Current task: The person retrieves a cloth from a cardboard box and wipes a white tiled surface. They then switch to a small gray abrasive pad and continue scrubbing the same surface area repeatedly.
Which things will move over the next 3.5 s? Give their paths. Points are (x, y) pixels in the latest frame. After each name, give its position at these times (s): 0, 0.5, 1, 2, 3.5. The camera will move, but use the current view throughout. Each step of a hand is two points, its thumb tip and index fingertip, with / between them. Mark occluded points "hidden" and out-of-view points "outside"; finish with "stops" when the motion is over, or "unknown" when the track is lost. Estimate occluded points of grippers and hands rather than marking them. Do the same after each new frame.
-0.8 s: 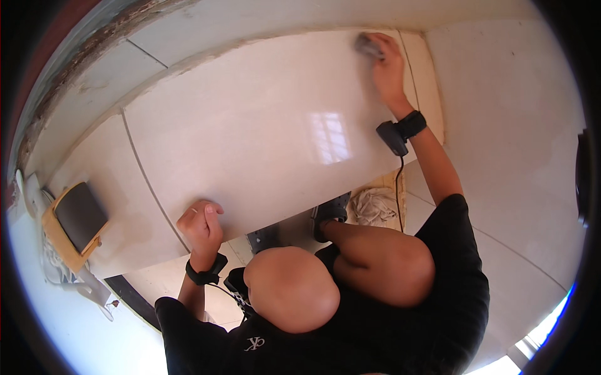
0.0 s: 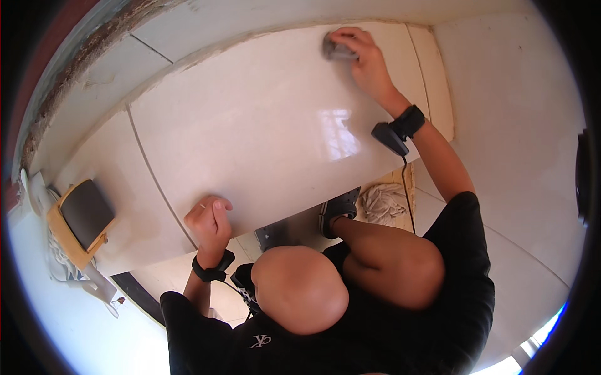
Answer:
small gray abrasive pad: (338, 48) (325, 70) (333, 107) (423, 69) (406, 62)
left hand: (217, 199)/(227, 208) (220, 193)/(228, 202) (224, 193)/(232, 202) (269, 184)/(274, 194) (251, 184)/(258, 194)
right hand: (364, 59)/(339, 37) (349, 66)/(319, 63) (347, 102)/(326, 97) (433, 82)/(423, 65) (401, 73)/(394, 53)

